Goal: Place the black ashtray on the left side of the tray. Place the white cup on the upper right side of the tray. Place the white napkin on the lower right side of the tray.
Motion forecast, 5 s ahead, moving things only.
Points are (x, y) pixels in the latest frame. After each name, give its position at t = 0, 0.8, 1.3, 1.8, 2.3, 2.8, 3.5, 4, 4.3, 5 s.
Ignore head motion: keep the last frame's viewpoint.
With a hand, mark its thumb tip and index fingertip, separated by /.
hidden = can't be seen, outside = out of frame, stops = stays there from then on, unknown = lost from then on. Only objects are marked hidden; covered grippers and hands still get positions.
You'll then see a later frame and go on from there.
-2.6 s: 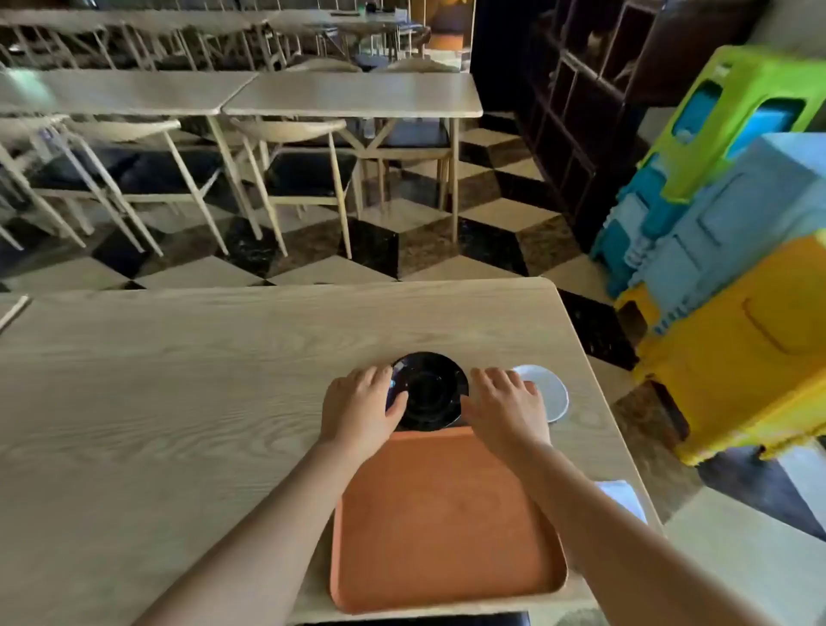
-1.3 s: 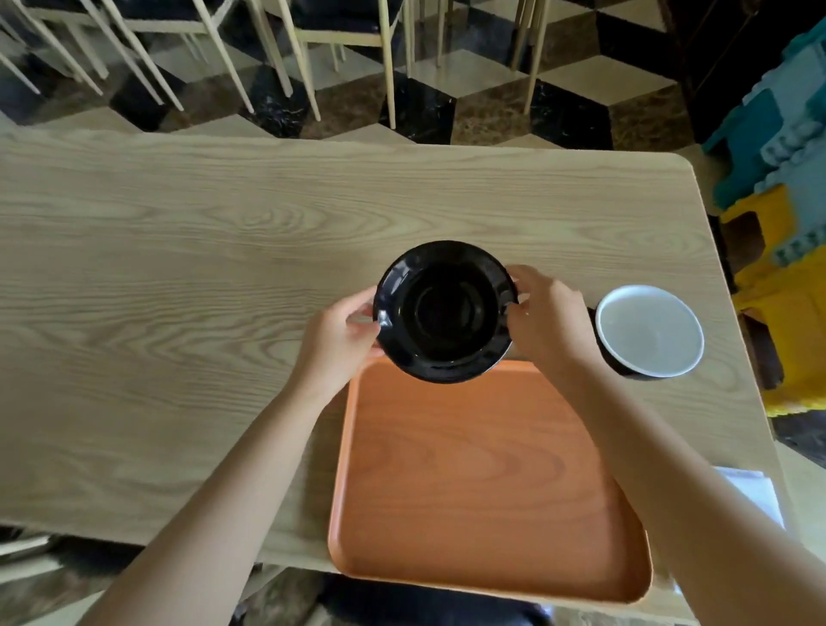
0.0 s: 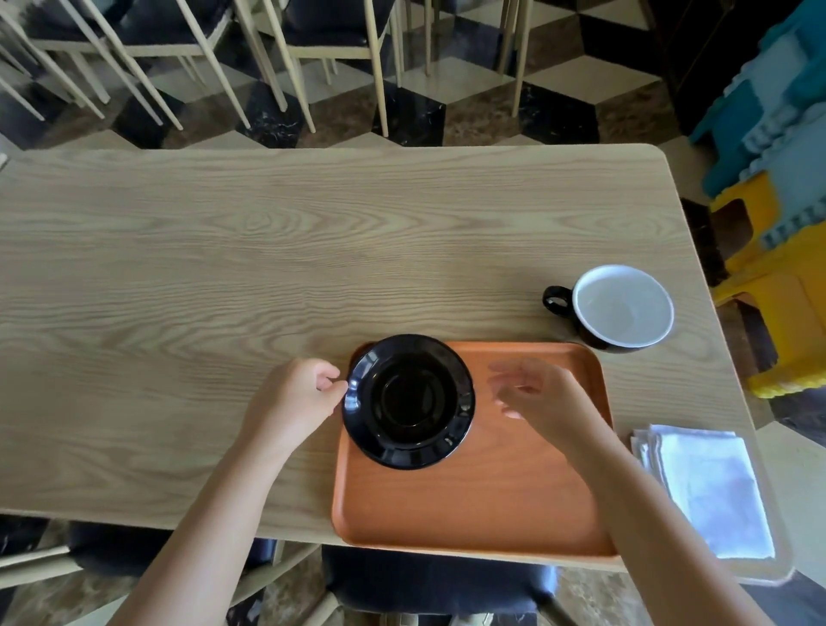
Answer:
white cup with black handle: (621, 308) (613, 309) (589, 333) (566, 365) stops
folded white napkin: (707, 490) (707, 490) (707, 490) (707, 490) (707, 490) (707, 490) (721, 495) (594, 490) (567, 486) (559, 488)
left hand: (341, 382)/(341, 372) (574, 334)/(575, 301) (549, 369)/(540, 339) (532, 402)/(520, 372) (528, 416)/(526, 373) (690, 586)/(715, 523) (669, 526)/(664, 473) (567, 532)/(563, 473) (542, 534)/(542, 480) (522, 536)/(531, 478)
right hand: (496, 389)/(485, 371) (623, 361)/(629, 336) (609, 385)/(619, 361) (595, 419)/(600, 393) (602, 437)/(605, 396) (720, 540)/(728, 491) (766, 526)/(756, 496) (629, 526)/(618, 484) (600, 526)/(589, 479) (598, 534)/(582, 486)

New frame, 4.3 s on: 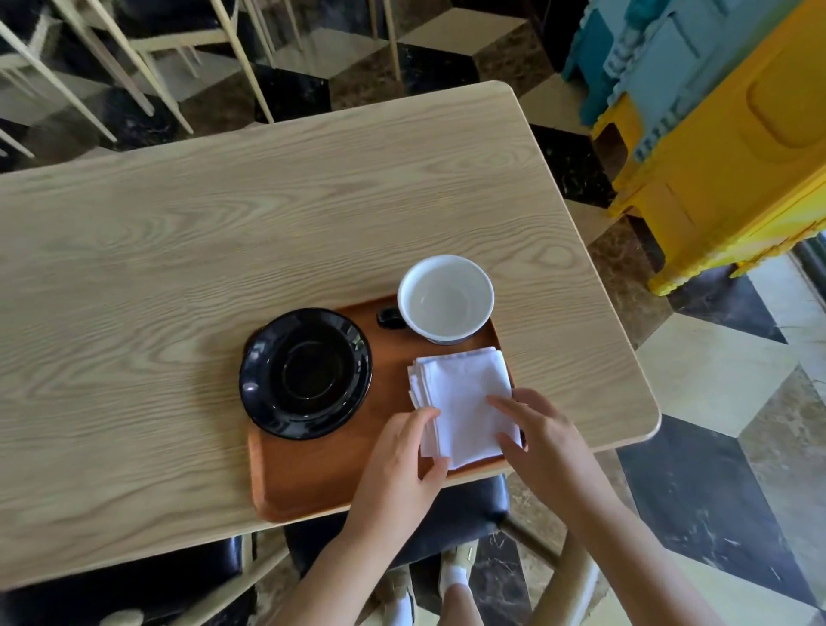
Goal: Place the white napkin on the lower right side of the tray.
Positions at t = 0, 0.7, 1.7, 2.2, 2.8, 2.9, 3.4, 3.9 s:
black round ashtray: (306, 373) (306, 373) (306, 372) (312, 398) (305, 399) stops
white cup with black handle: (445, 299) (445, 299) (445, 299) (445, 299) (445, 299) (445, 299) (444, 299) (422, 315)
left hand: (451, 455)/(442, 408) (439, 464)/(437, 410) (302, 481)/(294, 435) (304, 515)/(298, 463) (329, 436)/(318, 385) (358, 366)/(342, 323) (414, 313)/(397, 284) (386, 331)/(375, 299)
right hand: (501, 433)/(487, 396) (496, 439)/(483, 404) (369, 435)/(354, 408) (375, 461)/(360, 439) (386, 409)/(375, 384) (413, 356)/(410, 327) (482, 305)/(478, 261) (465, 316)/(452, 276)

